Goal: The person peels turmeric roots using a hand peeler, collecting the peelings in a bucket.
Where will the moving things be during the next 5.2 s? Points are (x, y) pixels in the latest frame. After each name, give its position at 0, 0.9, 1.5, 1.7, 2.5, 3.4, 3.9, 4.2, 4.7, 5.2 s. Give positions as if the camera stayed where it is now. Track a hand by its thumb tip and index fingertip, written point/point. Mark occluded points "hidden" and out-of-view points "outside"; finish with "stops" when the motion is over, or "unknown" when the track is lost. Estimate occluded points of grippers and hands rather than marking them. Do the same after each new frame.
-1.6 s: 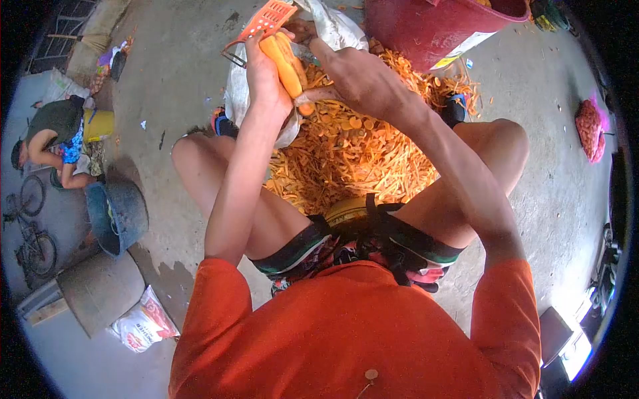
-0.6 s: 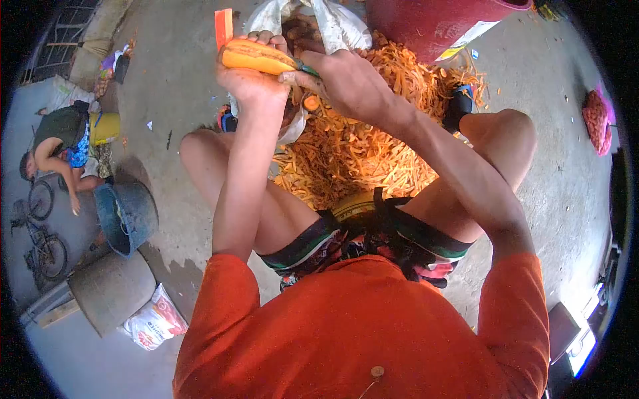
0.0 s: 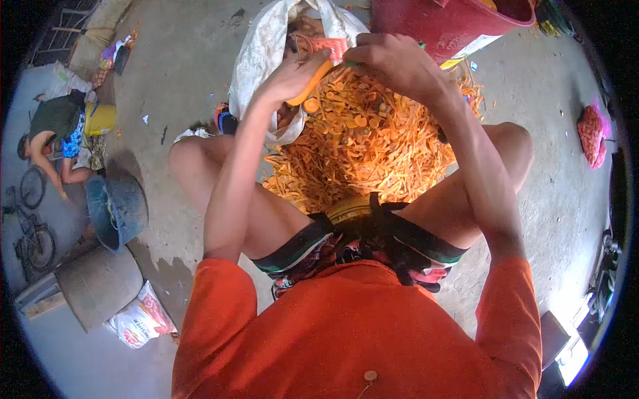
orange hand peeler with grater handle: (323, 48) (295, 6) (261, 17) (253, 14) (273, 6) outside (386, 14) (337, 71) (353, 77) (358, 85)
green-handled knife: (347, 64) (335, 35) (319, 56) (317, 63) (325, 45) (362, 54) (381, 60) (352, 98) (371, 107) (374, 114)
orange carrot-like root: (310, 82) (310, 51) (285, 47) (284, 44) (294, 43) (278, 16) hidden hidden hidden hidden
left hand: (322, 47)/(328, 60) (288, 15)/(313, 19) (258, 24)/(280, 24) (252, 25)/(277, 23) (265, 14)/(292, 20) outside (393, 17)/(378, 37) (340, 76)/(341, 91) (359, 85)/(353, 101) (364, 96)/(361, 111)
right hand: (362, 61)/(352, 51) (319, 86)/(340, 29) (304, 76)/(327, 59) (305, 77)/(324, 70) (306, 78)/(336, 43) (393, 73)/(393, 63) (409, 66)/(404, 55) (389, 198)/(383, 163) (381, 210)/(380, 172) (396, 208)/(399, 165)

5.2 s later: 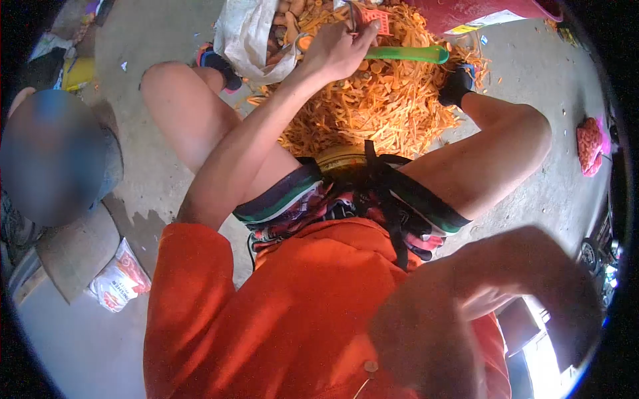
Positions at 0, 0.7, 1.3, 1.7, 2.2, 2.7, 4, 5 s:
orange hand peeler with grater handle: (370, 20) (373, 24) outside outside outside outside outside outside
green-handled knife: (384, 53) (387, 54) outside outside outside outside outside outside
orange carrot-like root: hidden hidden hidden hidden hidden outside outside (316, 16)
left hand: (377, 30)/(368, 48) (380, 30)/(369, 48) outside (322, 14)/(314, 18) (303, 20)/(291, 18) outside outside outside
right hand: (428, 150)/(431, 100) (422, 74)/(437, 37) outside outside outside outside outside outside

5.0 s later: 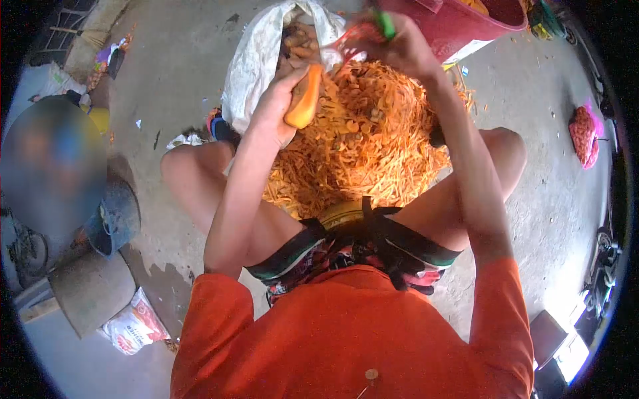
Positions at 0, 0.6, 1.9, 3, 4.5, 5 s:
orange hand peeler with grater handle: (354, 40) (356, 38) (351, 43) (355, 34) (356, 38) (365, 21)
green-handled knife: (382, 20) (386, 23) (390, 23) (387, 19) (393, 19) (407, 1)
left hand: (299, 65)/(310, 68) (301, 67)/(311, 66) (291, 59)/(307, 60) (305, 64)/(319, 66) (304, 66)/(318, 67) (306, 54)/(324, 62)
right hand: (351, 50)/(342, 31) (358, 53)/(350, 35) (352, 59)/(344, 36) (350, 45)/(343, 25) (355, 41)/(348, 24) (364, 18)/(364, 12)

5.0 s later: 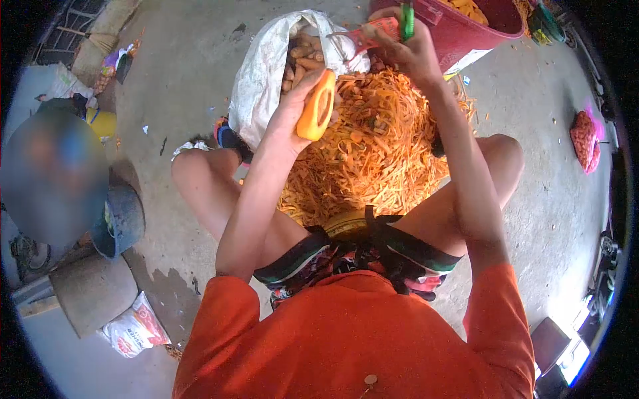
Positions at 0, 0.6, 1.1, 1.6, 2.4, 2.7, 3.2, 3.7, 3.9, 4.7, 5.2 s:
orange hand peeler with grater handle: (367, 35) (308, 44) (305, 44) (303, 46) (283, 46) (263, 44) (249, 42) (281, 38) (283, 43) (273, 44) (274, 54)
green-handled knife: (407, 15) (334, 64) (319, 83) (321, 98) (316, 107) (312, 111) (314, 109) (324, 84) (320, 92) (312, 118) (319, 75)
orange carrot-like root: (316, 106) (300, 94) (300, 95) (300, 94) (293, 90) (284, 92) (274, 84) (294, 88) (294, 91) (286, 88) (292, 80)
left hand: (313, 67)/(329, 74) (291, 62)/(309, 64) (285, 60)/(301, 58) (287, 57)/(307, 56) (272, 55)/(294, 57) (253, 55)/(275, 56) (248, 58)/(262, 60) (265, 48)/(287, 46) (267, 51)/(288, 51) (256, 51)/(281, 51) (267, 61)/(288, 50)
right hand: (366, 33)/(367, 27) (333, 82)/(336, 58) (305, 137)/(315, 83) (303, 138)/(297, 97) (300, 131)/(312, 113) (298, 135)/(317, 123) (301, 144)/(310, 117) (309, 132)/(328, 88) (303, 135)/(328, 97) (302, 143)/(328, 126) (296, 106)/(317, 68)

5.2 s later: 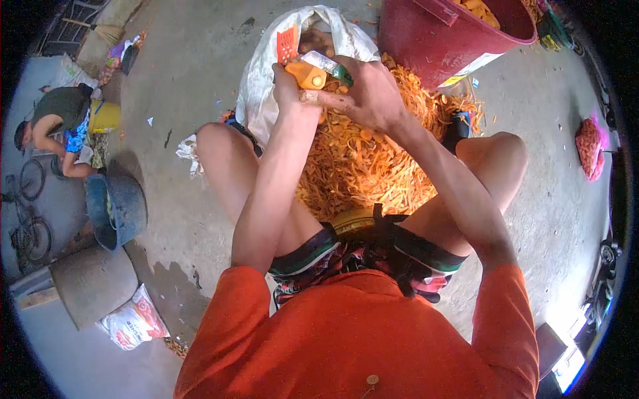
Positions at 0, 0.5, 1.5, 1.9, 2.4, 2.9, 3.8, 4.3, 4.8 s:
orange hand peeler with grater handle: (288, 47) (273, 47) outside (427, 71) (432, 81) (434, 86) (377, 105) (366, 104) (405, 95)
green-handled knife: (335, 70) (331, 73) (444, 27) (447, 43) (425, 65) (430, 56) (357, 70) (354, 75) (391, 63)
orange carrot-like root: hidden hidden hidden hidden hidden (307, 67) (318, 65) (316, 70) (313, 89)
left hand: (281, 54)/(303, 44) (265, 61)/(286, 50) outside (415, 85)/(421, 81) (312, 77)/(316, 62) (308, 66)/(304, 65) (340, 75)/(331, 63) (341, 80)/(330, 63) (325, 105)/(323, 83)
right hand: (311, 101)/(333, 64) (317, 87)/(343, 70) (441, 41)/(436, 29) (442, 53)/(435, 42) (450, 75)/(436, 56) (446, 66)/(439, 50) (370, 82)/(365, 66) (369, 86)/(358, 70) (390, 70)/(400, 67)

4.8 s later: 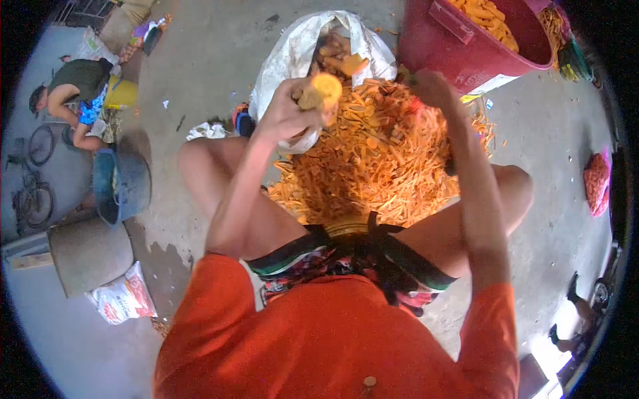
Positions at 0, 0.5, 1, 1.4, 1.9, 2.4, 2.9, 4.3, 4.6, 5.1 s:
orange hand peeler with grater handle: (414, 108) (394, 107) (352, 114) (349, 110) (388, 94) (355, 116) (357, 110) (367, 112) (389, 106) (365, 121)
green-handled knife: (404, 75) (392, 65) (349, 77) (348, 75) (394, 48) (353, 82) (349, 78) (353, 75) (391, 61) (350, 86)
orange carrot-like root: (321, 93) (314, 56) (310, 54) (315, 53) (305, 50) (319, 54) (321, 57) (330, 72) (336, 75) (328, 63)
left hand: (330, 109)/(331, 88) (309, 74)/(316, 42) (304, 61)/(306, 51) (328, 73)/(302, 44) (313, 73)/(293, 36) (341, 88)/(311, 44) (328, 83)/(305, 43) (335, 102)/(319, 49) (332, 104)/(325, 56) (326, 91)/(318, 46)
right hand: (402, 82)/(413, 80) (387, 83)/(401, 81) (351, 92)/(355, 84) (351, 94)/(349, 68) (392, 72)/(401, 69) (366, 98)/(356, 82) (365, 91)/(357, 77) (371, 93)/(367, 81) (393, 73)/(398, 69) (365, 101)/(356, 87)

